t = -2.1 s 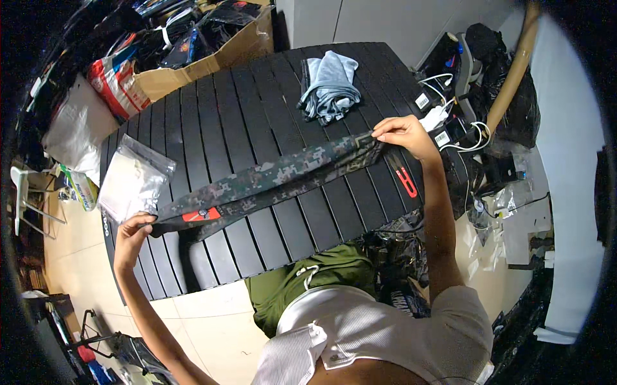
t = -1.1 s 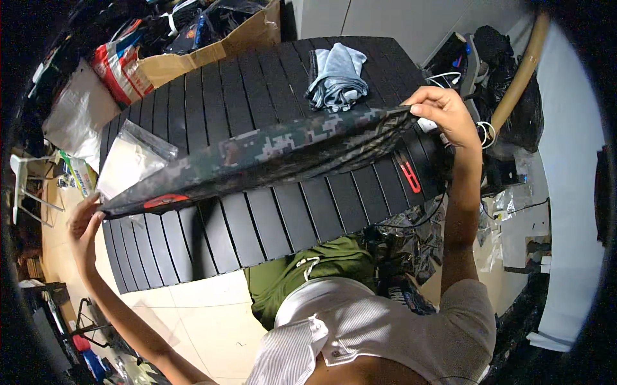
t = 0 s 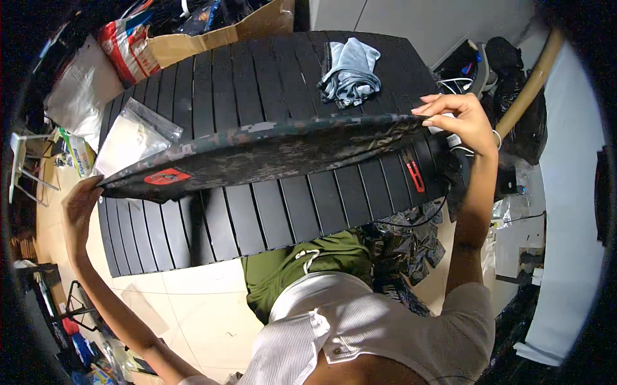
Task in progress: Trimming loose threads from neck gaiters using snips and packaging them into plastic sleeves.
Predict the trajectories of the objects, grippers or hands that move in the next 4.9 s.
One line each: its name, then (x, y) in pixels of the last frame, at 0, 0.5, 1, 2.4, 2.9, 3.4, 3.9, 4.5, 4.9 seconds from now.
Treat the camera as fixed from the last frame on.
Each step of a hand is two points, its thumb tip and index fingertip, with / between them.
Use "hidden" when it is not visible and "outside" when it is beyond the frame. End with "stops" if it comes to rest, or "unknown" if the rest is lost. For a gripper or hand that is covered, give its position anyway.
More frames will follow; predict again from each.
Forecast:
camouflage POLICE fabric gaiter: (270, 152) (242, 141) (280, 166) (287, 163) (292, 161) (292, 161) (267, 169) (350, 93) (291, 165)
left hand: (95, 189)/(97, 181) (94, 160)/(96, 147) (165, 234)/(164, 229) (166, 174)/(161, 169) (188, 182)/(181, 166) (199, 178)/(195, 165) (329, 143)/(337, 142) (300, 104)/(326, 92) (160, 198)/(168, 191)
right hand: (431, 124)/(425, 117) (426, 74)/(422, 62) (427, 164)/(428, 150) (382, 118)/(385, 113) (376, 127)/(377, 111) (378, 149)/(392, 162) (352, 149)/(361, 136) (380, 161)/(333, 144) (398, 146)/(379, 132)

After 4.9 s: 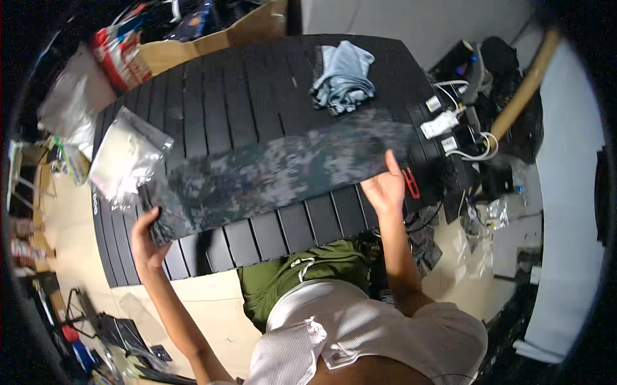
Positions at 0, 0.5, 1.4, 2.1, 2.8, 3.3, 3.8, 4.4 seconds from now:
camouflage POLICE fabric gaiter: (281, 175) (276, 188) (279, 185) (279, 185) (269, 193) (262, 193) (263, 191) (270, 191)
left hand: (152, 212)/(160, 204) (164, 213)/(169, 215) (165, 206)/(159, 197) (161, 204)/(157, 200) (207, 210)/(190, 194) (164, 202)/(160, 206) (170, 200)/(167, 202) (191, 209)/(177, 191)
right hand: (390, 152)/(371, 138) (371, 165)/(371, 154) (354, 153)/(360, 146) (354, 142)/(356, 131) (339, 164)/(340, 136) (362, 141)/(368, 125) (360, 145)/(362, 129) (357, 149)/(364, 131)

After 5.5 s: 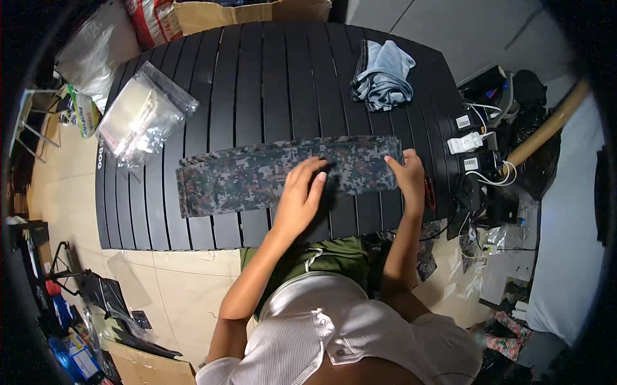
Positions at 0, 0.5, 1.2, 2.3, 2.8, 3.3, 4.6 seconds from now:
camouflage POLICE fabric gaiter: (287, 173) (287, 173) (243, 178) (245, 178) (270, 192) (266, 191) (266, 177)
left hand: (322, 177)/(322, 163) (338, 179)/(336, 164) (216, 177)/(218, 179) (225, 181)/(210, 169) (272, 171)/(272, 156) (286, 188)/(277, 154) (234, 162)/(226, 159)
right hand: (387, 155)/(404, 160) (384, 159)/(400, 167) (368, 191)/(362, 167) (288, 177)/(277, 159) (315, 255)/(306, 229) (304, 254)/(289, 229) (273, 143)/(280, 141)

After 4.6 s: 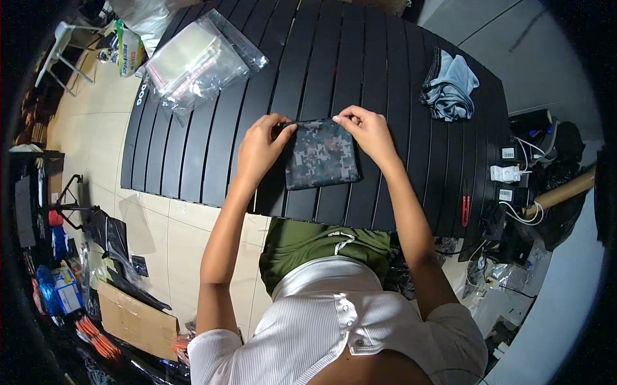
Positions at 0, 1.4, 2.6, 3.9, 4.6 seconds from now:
camouflage POLICE fabric gaiter: (321, 152) (344, 132) (346, 131) (341, 131) (341, 131)
left hand: (293, 128)/(285, 124) (317, 165)/(326, 152) (319, 169)/(327, 157) (221, 107)/(200, 94) (232, 59)/(208, 48)
right hand: (337, 121)/(343, 121) (360, 167)/(361, 159) (360, 171)/(360, 163) (368, 169)/(365, 162) (369, 168)/(367, 162)

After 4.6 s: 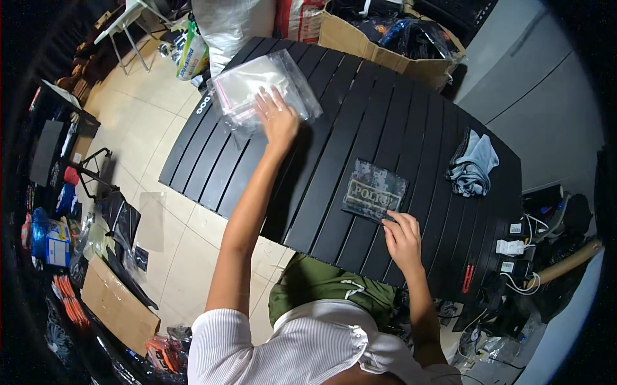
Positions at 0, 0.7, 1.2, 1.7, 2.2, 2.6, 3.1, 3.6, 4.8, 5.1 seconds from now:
camouflage POLICE fabric gaiter: (375, 192) (375, 192) (405, 209) (425, 228) stops
clear plastic sleeve: hidden hidden (331, 138) (366, 198) (366, 205) (367, 216) (364, 196) (382, 203) (371, 212) (367, 224)
clear plastic sleeve: hidden hidden (325, 179) (313, 172) (280, 160) stops
left hand: (290, 103)/(271, 86) (261, 111)/(259, 108) (310, 151)/(317, 141) (337, 182)/(339, 175) (373, 249)/(383, 222) (370, 220)/(374, 202) (374, 231)/(394, 208) (383, 241)/(404, 224) (395, 267)/(415, 251) (348, 190)/(347, 178)
right hand: (388, 228)/(388, 222) (374, 229)/(382, 212) (397, 238)/(398, 221) (395, 225)/(394, 211) (399, 227)/(394, 215) (377, 245)/(374, 235) (371, 246)/(371, 236) (362, 240)/(369, 214) (365, 232)/(369, 207) (361, 245)/(356, 219)

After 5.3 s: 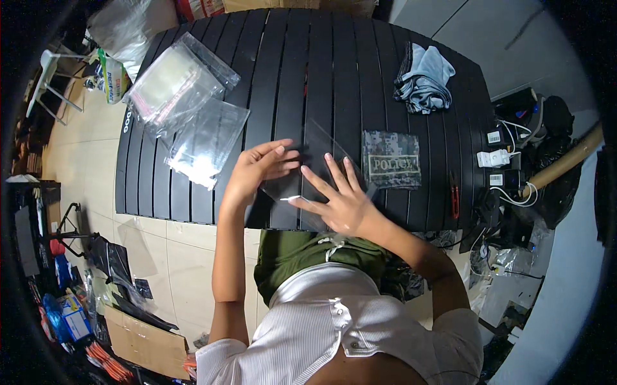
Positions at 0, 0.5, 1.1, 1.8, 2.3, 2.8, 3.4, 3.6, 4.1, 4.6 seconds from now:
camouflage POLICE fabric gaiter: (391, 160) (391, 160) (391, 160) (391, 160) (394, 150) (400, 179) (387, 178) (385, 171) (397, 164) (390, 168)
clear plastic sleeve: (318, 173) (315, 156) (313, 139) (362, 93) (356, 107) (345, 98) (370, 128) (360, 122) (354, 125) (370, 122)
left hand: (280, 147)/(289, 142) (336, 209)/(346, 174) (308, 169)/(313, 157) (384, 151)/(376, 119) (376, 153)/(369, 124) (343, 122)/(349, 108) (357, 146)/(371, 129) (356, 155)/(376, 133) (351, 186)/(382, 154) (357, 194)/(391, 164)
right hand: (323, 207)/(294, 195) (309, 205)/(293, 179) (318, 175)/(308, 150) (405, 198)/(391, 191) (394, 154)/(391, 155) (421, 186)/(408, 168) (409, 172)/(390, 167) (411, 162)/(393, 157) (417, 161)/(400, 149) (408, 178)/(395, 159)

